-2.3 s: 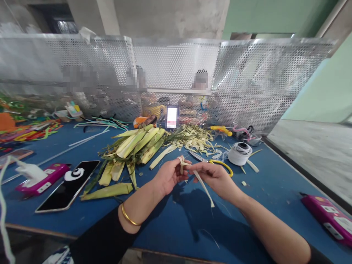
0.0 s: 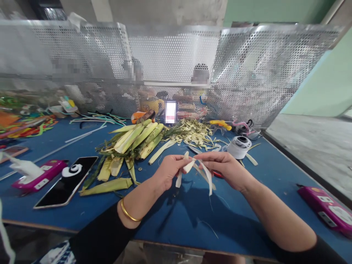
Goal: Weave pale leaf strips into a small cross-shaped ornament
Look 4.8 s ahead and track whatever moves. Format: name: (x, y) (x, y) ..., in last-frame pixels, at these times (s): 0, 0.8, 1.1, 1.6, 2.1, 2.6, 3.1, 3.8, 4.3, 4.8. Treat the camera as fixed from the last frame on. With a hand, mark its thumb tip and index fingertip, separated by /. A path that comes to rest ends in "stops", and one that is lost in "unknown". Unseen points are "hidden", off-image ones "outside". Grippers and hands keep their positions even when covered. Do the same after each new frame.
woven pale leaf strips: (190, 164) (191, 164) (192, 163) (194, 165) (195, 166) (199, 174) (205, 182) (195, 168) (190, 160) (189, 158)
left hand: (195, 160)/(193, 162) (196, 164)/(195, 164) (196, 164)/(194, 165) (199, 166)/(198, 167) (197, 169)/(200, 171) (201, 179)/(201, 184) (207, 191)/(209, 194) (202, 169)/(201, 175) (194, 163)/(195, 163) (194, 162)/(195, 161)
right hand: (202, 164)/(195, 159) (211, 150)/(207, 153) (213, 149)/(208, 152) (200, 163)/(203, 172) (199, 165)/(205, 175) (197, 165)/(197, 170) (206, 148)/(208, 157) (198, 165)/(200, 171) (201, 165)/(193, 163) (187, 192)/(187, 195)

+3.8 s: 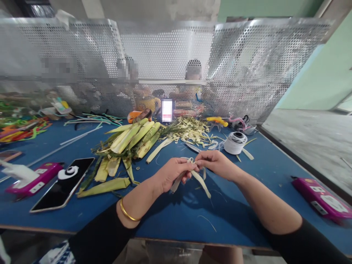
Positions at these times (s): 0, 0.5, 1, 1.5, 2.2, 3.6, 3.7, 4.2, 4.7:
woven pale leaf strips: (192, 165) (187, 157) (186, 156) (187, 156) (191, 160) (198, 176) (197, 174) (201, 180) (194, 171)
left hand: (199, 166)/(197, 172) (190, 160)/(192, 160) (190, 159)/(192, 159) (187, 158)/(189, 158) (195, 160)/(186, 163) (205, 175)/(201, 182) (204, 172)/(199, 179) (205, 181)/(207, 188) (200, 165)/(199, 174)
right hand: (195, 162)/(197, 168) (197, 162)/(190, 160) (183, 189)/(184, 192) (192, 159)/(196, 165) (195, 163)/(200, 169) (187, 165)/(191, 168) (189, 163)/(195, 166) (193, 158)/(198, 163) (198, 167)/(199, 170)

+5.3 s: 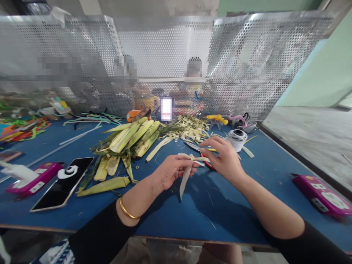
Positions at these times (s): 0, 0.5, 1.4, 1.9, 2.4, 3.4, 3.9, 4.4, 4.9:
woven pale leaf strips: (192, 159) (189, 158) (189, 159) (190, 159) (190, 161) (196, 173) (193, 163) (190, 160) (193, 157)
left hand: (197, 161)/(194, 162) (196, 158)/(191, 159) (196, 158)/(188, 165) (195, 161)/(191, 162) (194, 164)/(190, 166) (206, 175)/(199, 182) (195, 155)/(198, 166) (194, 155)/(192, 163) (192, 158)/(189, 156)
right hand: (201, 149)/(200, 153) (188, 166)/(199, 176) (196, 160)/(202, 169) (196, 162)/(200, 171) (196, 161)/(201, 171) (191, 160)/(193, 165) (203, 146)/(202, 154) (194, 163)/(201, 170) (199, 155)/(196, 160)

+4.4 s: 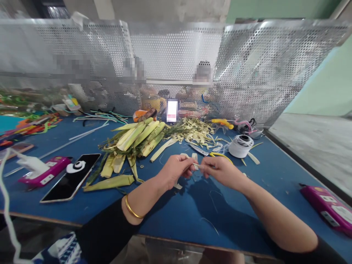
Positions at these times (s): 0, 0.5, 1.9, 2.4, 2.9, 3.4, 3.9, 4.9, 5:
woven pale leaf strips: (195, 163) (197, 160) (194, 161) (193, 164) (196, 170) (185, 159) (186, 162) stops
left hand: (199, 158)/(196, 166) (197, 161)/(194, 158) (200, 160)/(196, 161) (201, 160)/(201, 167) (201, 164)/(202, 174) (184, 150)/(190, 151) (187, 151)/(193, 156) (190, 149)/(193, 158) (191, 149)/(193, 158)
right hand: (199, 166)/(205, 174) (204, 158)/(200, 162) (199, 159)/(197, 163) (201, 154)/(199, 161) (201, 159)/(204, 165) (194, 171)/(193, 177) (189, 178)/(183, 179) (195, 163)/(197, 169) (194, 164)/(196, 170)

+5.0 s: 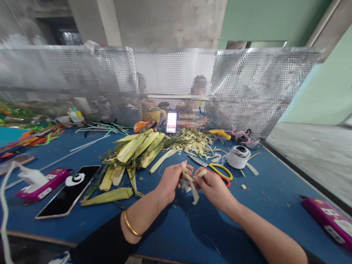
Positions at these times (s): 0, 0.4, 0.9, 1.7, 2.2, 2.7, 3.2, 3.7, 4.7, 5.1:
woven pale leaf strips: (188, 175) (189, 173) (185, 170) (191, 175) (195, 181) (196, 180) (192, 174) (193, 173) (197, 174) (197, 178)
left hand: (190, 161)/(192, 170) (192, 162)/(195, 173) (185, 162)/(189, 167) (195, 166)/(197, 175) (199, 174)/(198, 181) (200, 176)/(200, 181) (199, 174)/(197, 179) (199, 172)/(197, 178) (201, 175)/(198, 180) (202, 181)/(200, 187)
right hand: (194, 175)/(195, 182) (198, 169)/(198, 176) (197, 173)/(196, 177) (200, 175)/(196, 178) (200, 175)/(200, 180) (197, 173)/(201, 179) (197, 169)/(197, 170) (204, 166)/(202, 171) (205, 176)/(207, 184) (200, 176)/(207, 186)

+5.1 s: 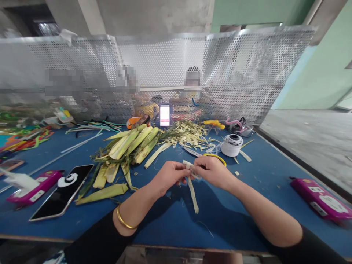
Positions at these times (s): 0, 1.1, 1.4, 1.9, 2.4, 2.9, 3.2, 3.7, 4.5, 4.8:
woven pale leaf strips: (190, 169) (195, 172) (190, 167) (183, 162) (183, 162) (184, 162) (184, 162) (185, 165) (189, 167) (195, 177)
left hand: (195, 172)/(193, 178) (201, 178)/(199, 182) (196, 171)/(194, 174) (190, 164)/(187, 168) (191, 165)/(190, 166) (190, 164)/(187, 166) (189, 163)/(187, 164) (190, 163)/(184, 166) (193, 165)/(189, 173) (199, 172)/(195, 183)
right hand: (193, 167)/(200, 176) (197, 150)/(198, 155) (193, 164)/(196, 170) (189, 173)/(185, 174) (183, 183)/(185, 187) (179, 197)/(178, 196) (186, 180)/(179, 178) (186, 169)/(192, 174) (191, 160)/(196, 169) (187, 165)/(192, 169)

